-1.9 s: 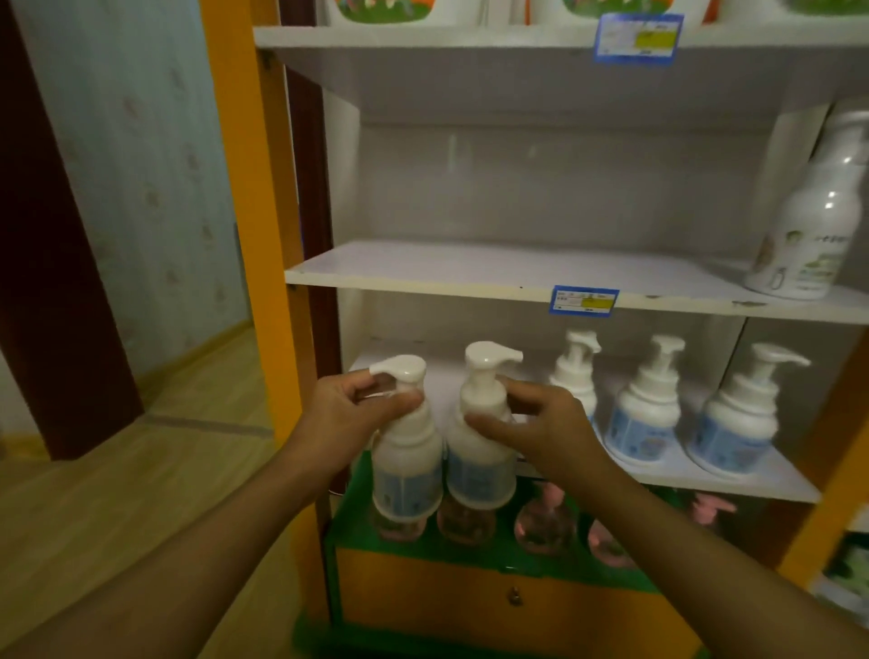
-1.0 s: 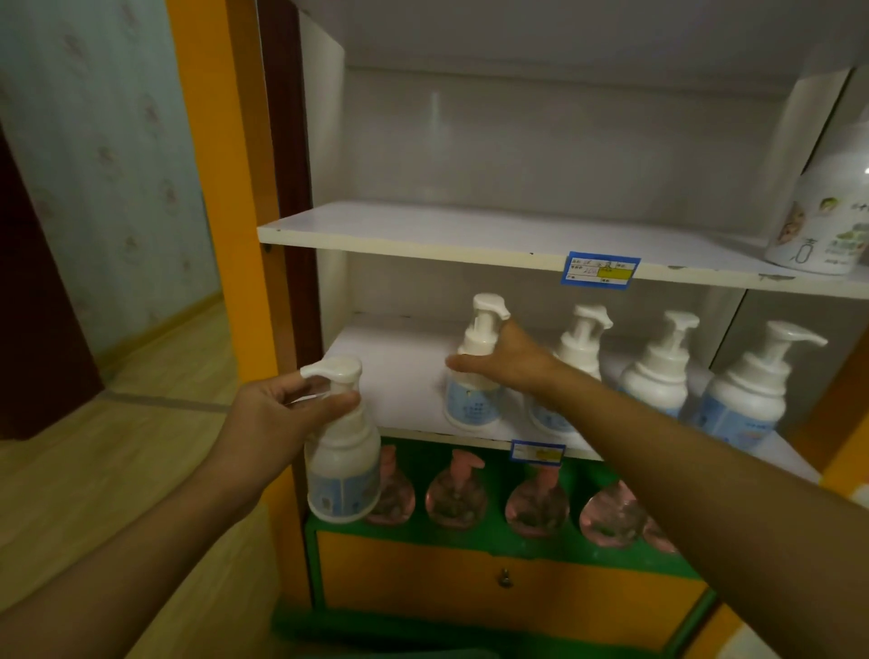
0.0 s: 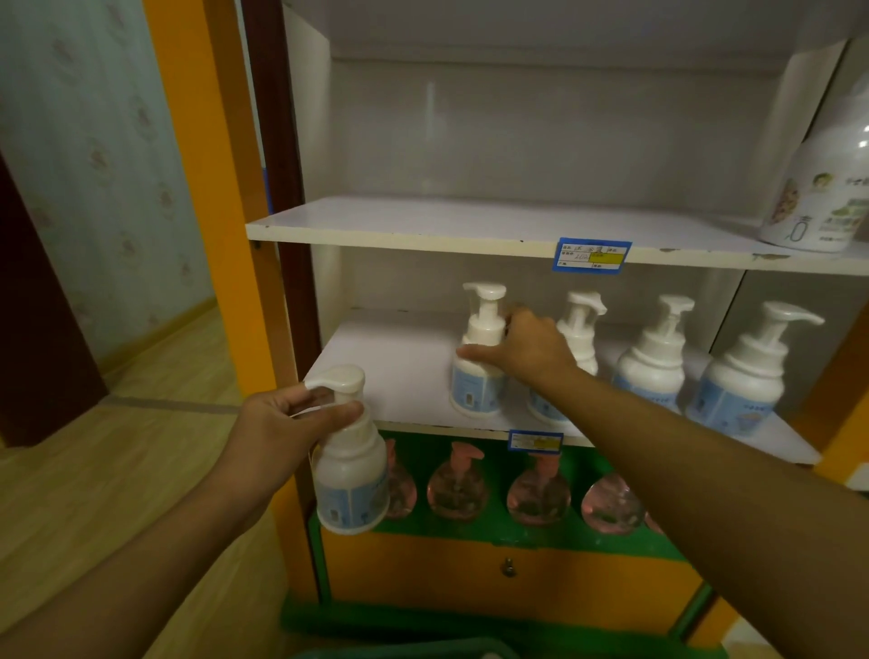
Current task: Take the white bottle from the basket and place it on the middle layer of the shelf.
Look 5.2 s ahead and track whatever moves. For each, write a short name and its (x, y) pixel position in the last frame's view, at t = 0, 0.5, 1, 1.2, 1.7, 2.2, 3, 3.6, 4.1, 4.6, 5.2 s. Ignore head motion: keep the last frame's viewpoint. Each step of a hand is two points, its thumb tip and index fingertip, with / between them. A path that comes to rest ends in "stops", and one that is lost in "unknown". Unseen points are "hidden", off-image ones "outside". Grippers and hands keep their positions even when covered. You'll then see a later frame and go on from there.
white pump bottle with blue label: (349, 465) (359, 470) (364, 459) (384, 427) (399, 380) (400, 354) (395, 352) (368, 331) stops
tall white pump bottle: hidden hidden hidden hidden hidden hidden outside outside outside outside (618, 514)
tall white pump bottle: hidden hidden hidden hidden hidden hidden outside outside outside outside (522, 514)
left hand: (354, 406)/(355, 387) (363, 411)/(364, 396) (368, 401)/(369, 384) (382, 366)/(387, 355) (308, 368)/(324, 348) (257, 415)/(284, 405) (276, 427)/(305, 416) (400, 649)/(414, 619) outside/(447, 657) outside/(463, 616) (523, 468)/(524, 413)
right hand: (458, 350)/(497, 329) (453, 334)/(486, 311) (461, 340)/(476, 334) (388, 422)/(379, 376) (368, 373)/(389, 339) (364, 338)/(389, 316) (369, 349)/(400, 322) (439, 598)/(435, 568) outside outside/(492, 654) (575, 477)/(583, 452)

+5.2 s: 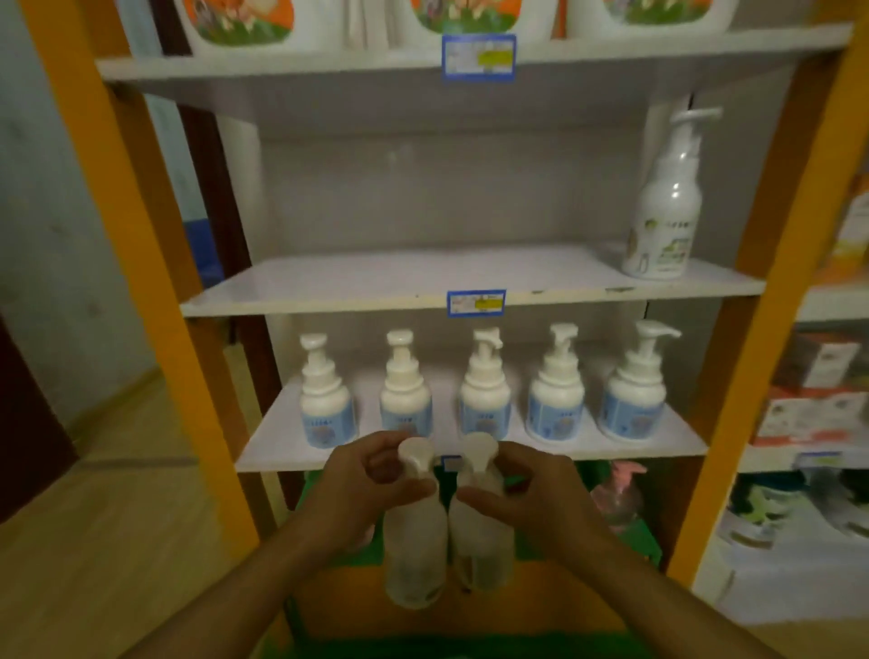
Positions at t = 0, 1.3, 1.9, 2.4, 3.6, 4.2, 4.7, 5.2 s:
tall white pump bottle: (481, 523) (579, 219) (576, 219) (571, 221) (568, 224) (565, 220) (571, 210) (571, 210)
tall white pump bottle: (415, 533) (432, 407) (439, 400) (434, 405) (425, 406) (424, 395) (429, 309) (471, 222)
left hand: (427, 492)/(427, 443) (436, 356)/(441, 305) (443, 338)/(447, 291) (442, 344)/(444, 297) (428, 343)/(429, 294) (434, 330)/(430, 278) (461, 214)/(443, 163) (357, 267)/(384, 258)
right hand: (460, 495)/(473, 472) (564, 146)/(585, 139) (574, 185)/(584, 157) (563, 190)/(588, 159) (547, 190)/(583, 180) (554, 182)/(595, 165) (405, 324)/(422, 264) (441, 212)/(469, 185)

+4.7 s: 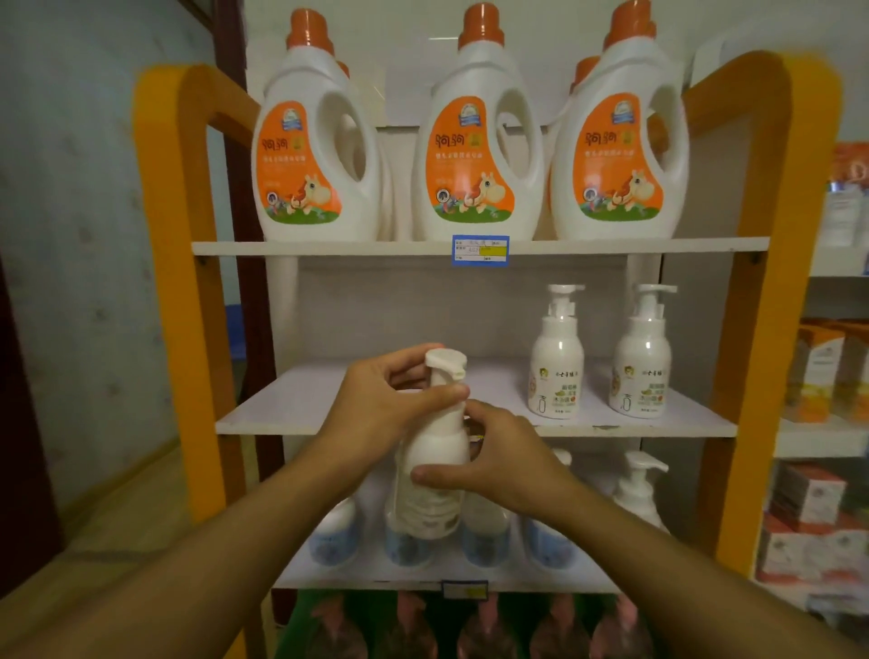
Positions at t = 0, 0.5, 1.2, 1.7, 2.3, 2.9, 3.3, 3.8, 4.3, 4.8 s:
tall white pump bottle: (434, 455) (474, 365) (474, 363) (476, 364) (475, 361) (484, 347) stops
left hand: (463, 388)/(450, 342) (376, 419)/(399, 411) (381, 458)/(406, 456) (386, 463)/(410, 454) (387, 464)/(399, 455) (360, 462)/(378, 447) (318, 579)/(334, 555) outside outside outside
right hand: (413, 474)/(430, 413) (448, 362)/(472, 337) (455, 352)/(482, 334) (452, 352)/(486, 327) (453, 353)/(489, 331) (438, 369)/(447, 346) (360, 532)/(358, 523) outside outside outside

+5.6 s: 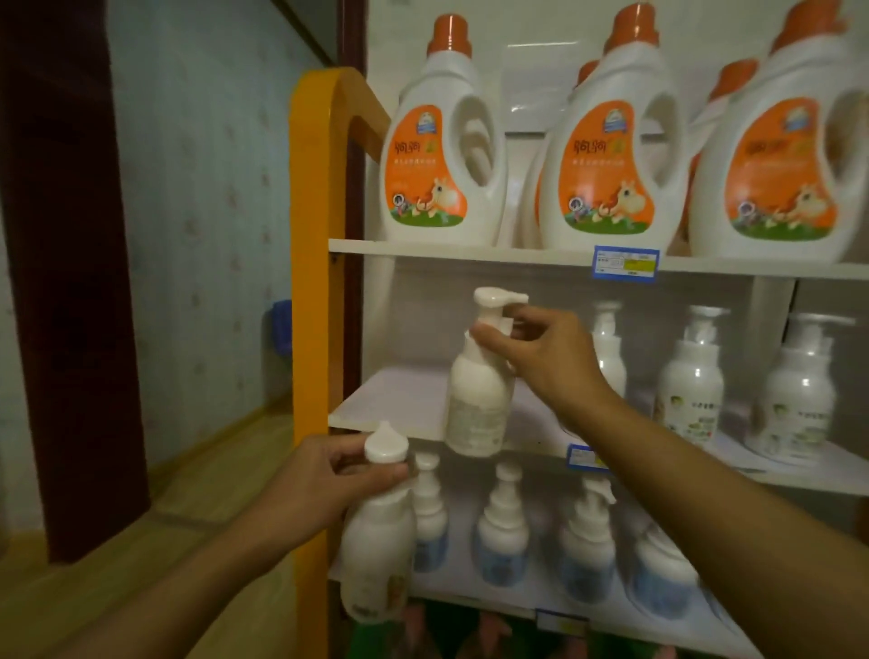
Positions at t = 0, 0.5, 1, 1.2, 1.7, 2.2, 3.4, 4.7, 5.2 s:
tall white pump bottle: (481, 385) (502, 375) (509, 374) (513, 375) (516, 375) (509, 375) stops
tall white pump bottle: (379, 537) (325, 544) (336, 539) (340, 542) (348, 542) (345, 544) (390, 459) (424, 365) (428, 366)
left hand: (403, 471)/(415, 452) (351, 482)/(363, 459) (357, 490)/(369, 470) (362, 495)/(371, 474) (363, 506)/(375, 467) (372, 486)/(378, 461) (415, 387)/(419, 370) (297, 444)/(316, 435) (305, 451)/(326, 440)
right hand: (473, 329)/(484, 316) (484, 316)/(513, 317) (493, 347)/(515, 318) (494, 348)/(524, 323) (499, 344)/(527, 327) (498, 337)/(523, 317) (367, 458)/(385, 394) (422, 311)/(439, 313) (416, 344)/(426, 335)

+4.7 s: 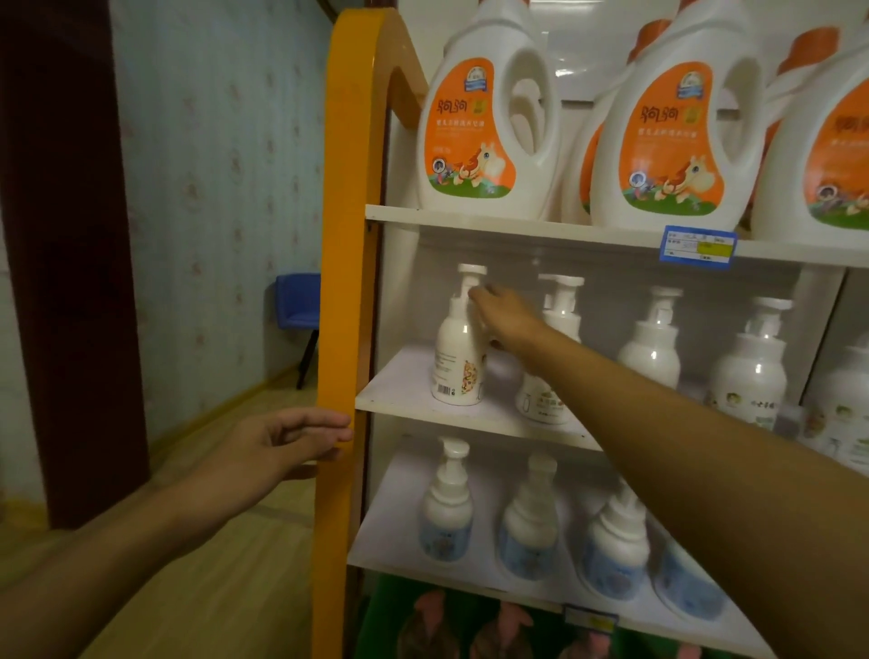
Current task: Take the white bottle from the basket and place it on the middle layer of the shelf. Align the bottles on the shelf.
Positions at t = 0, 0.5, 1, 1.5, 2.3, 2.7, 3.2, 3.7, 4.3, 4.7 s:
left hand: (334, 429)/(352, 420) (342, 437)/(364, 426) (356, 446)/(376, 439) (360, 455)/(381, 448) (438, 384)/(447, 357) (435, 379)/(444, 358) (436, 387)/(445, 361) (418, 555)/(416, 509) (408, 560)/(421, 516) (413, 562)/(427, 513)
right hand: (464, 289)/(476, 293) (455, 325)/(464, 316) (450, 330)/(472, 323) (449, 327)/(479, 324) (493, 372)/(482, 348) (496, 375)/(486, 350) (485, 395)/(494, 350) (462, 540)/(470, 505) (459, 579)/(463, 509) (458, 577)/(461, 506)

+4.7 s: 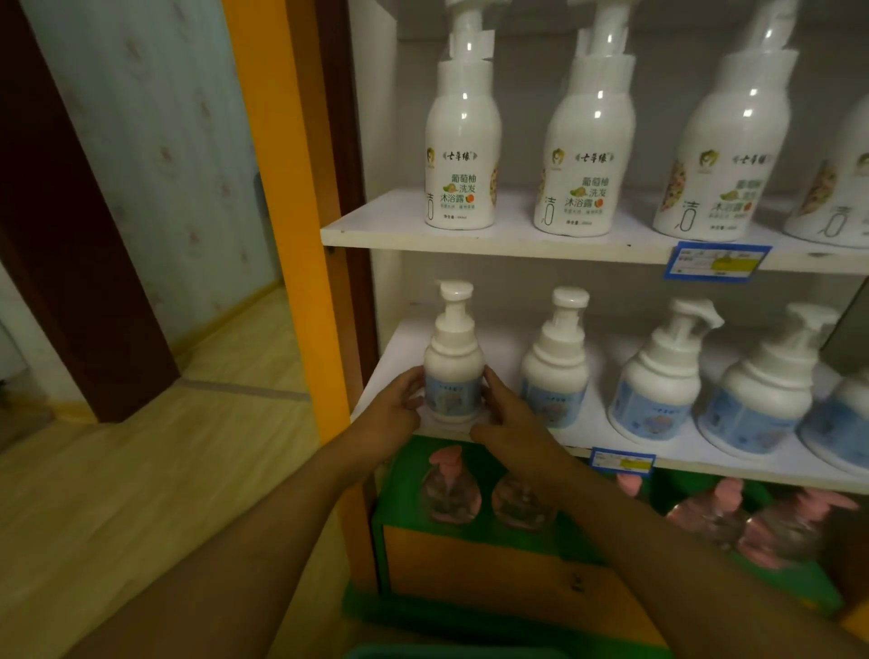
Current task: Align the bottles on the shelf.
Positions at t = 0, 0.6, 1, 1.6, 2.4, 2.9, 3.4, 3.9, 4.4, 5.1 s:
tall white pump bottle: (588, 139) (588, 139) (588, 139) (588, 139) (588, 139) (588, 139) (578, 157) (578, 152) (586, 143) (586, 143)
left hand: (420, 419)/(433, 370) (414, 493)/(418, 458) (429, 512)/(438, 476) (431, 512)/(425, 474) (545, 201)/(571, 175) (557, 240)/(576, 165) (542, 252)/(565, 168) (545, 266)/(552, 191) (540, 254)/(550, 185) (521, 424)/(527, 373)
right hand: (470, 429)/(472, 359) (469, 513)/(465, 475) (459, 516)/(458, 474) (459, 538)/(467, 476) (602, 219)/(577, 198) (639, 176)/(626, 139) (633, 199)/(615, 142) (631, 207)/(604, 163) (641, 207)/(628, 155) (566, 405)/(567, 369)

